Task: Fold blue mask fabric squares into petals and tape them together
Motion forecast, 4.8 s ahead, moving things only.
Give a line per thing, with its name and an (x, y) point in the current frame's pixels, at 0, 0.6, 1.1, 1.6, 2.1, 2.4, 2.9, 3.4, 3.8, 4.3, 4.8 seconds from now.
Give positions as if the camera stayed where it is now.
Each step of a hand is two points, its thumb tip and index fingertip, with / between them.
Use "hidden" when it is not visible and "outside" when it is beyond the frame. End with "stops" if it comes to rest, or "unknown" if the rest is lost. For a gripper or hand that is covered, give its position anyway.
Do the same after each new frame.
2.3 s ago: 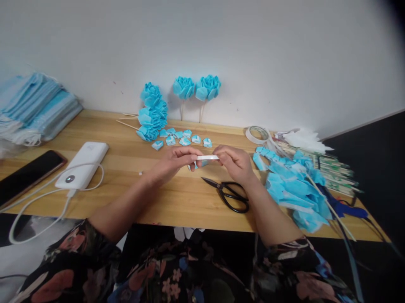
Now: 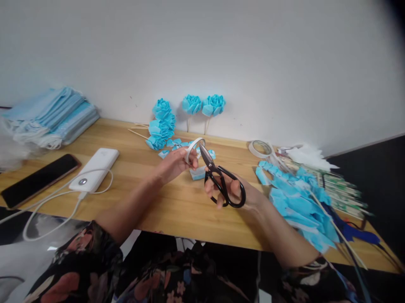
white tape strip: (194, 143) (196, 143) (208, 157) (210, 161) (211, 159) (213, 161) (202, 150) (206, 153) (207, 155) (208, 157) (209, 157)
black scissors: (219, 177) (219, 187) (219, 183) stops
left hand: (186, 149)/(195, 156) (189, 150)/(197, 156) (200, 167)/(204, 170) (204, 173)/(208, 175) (203, 171)/(206, 173) (202, 168)/(203, 173) (196, 154)/(196, 164) (197, 158)/(197, 170) (198, 162)/(199, 172) (199, 165)/(199, 174) (199, 165)/(202, 173)
right hand: (237, 186)/(204, 174) (239, 185)/(202, 183) (231, 182)/(201, 181) (228, 183)/(201, 180) (226, 181)/(206, 181) (223, 187)/(205, 183) (220, 184)/(205, 183) (221, 180)/(206, 180) (221, 181)/(206, 180) (220, 181)/(206, 181) (217, 180)/(205, 180)

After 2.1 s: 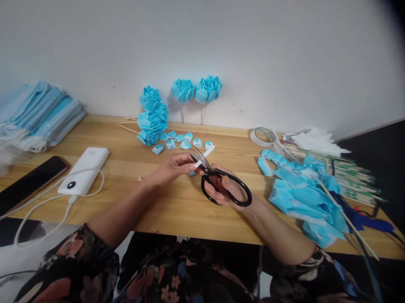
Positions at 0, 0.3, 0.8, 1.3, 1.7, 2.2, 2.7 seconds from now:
white tape strip: (207, 152) (208, 154) (195, 142) (200, 146) (202, 148) (203, 150) (204, 150)
left hand: (197, 167)/(201, 167) (197, 163)/(199, 167) (188, 148)/(191, 158) (190, 152)/(192, 165) (191, 156)/(194, 167) (193, 159)/(194, 169) (193, 159)/(198, 168)
right hand: (222, 177)/(201, 177) (219, 184)/(200, 179) (216, 181)/(201, 179) (217, 176)/(201, 175) (217, 177)/(202, 176) (215, 178)/(202, 176) (213, 176)/(200, 175)

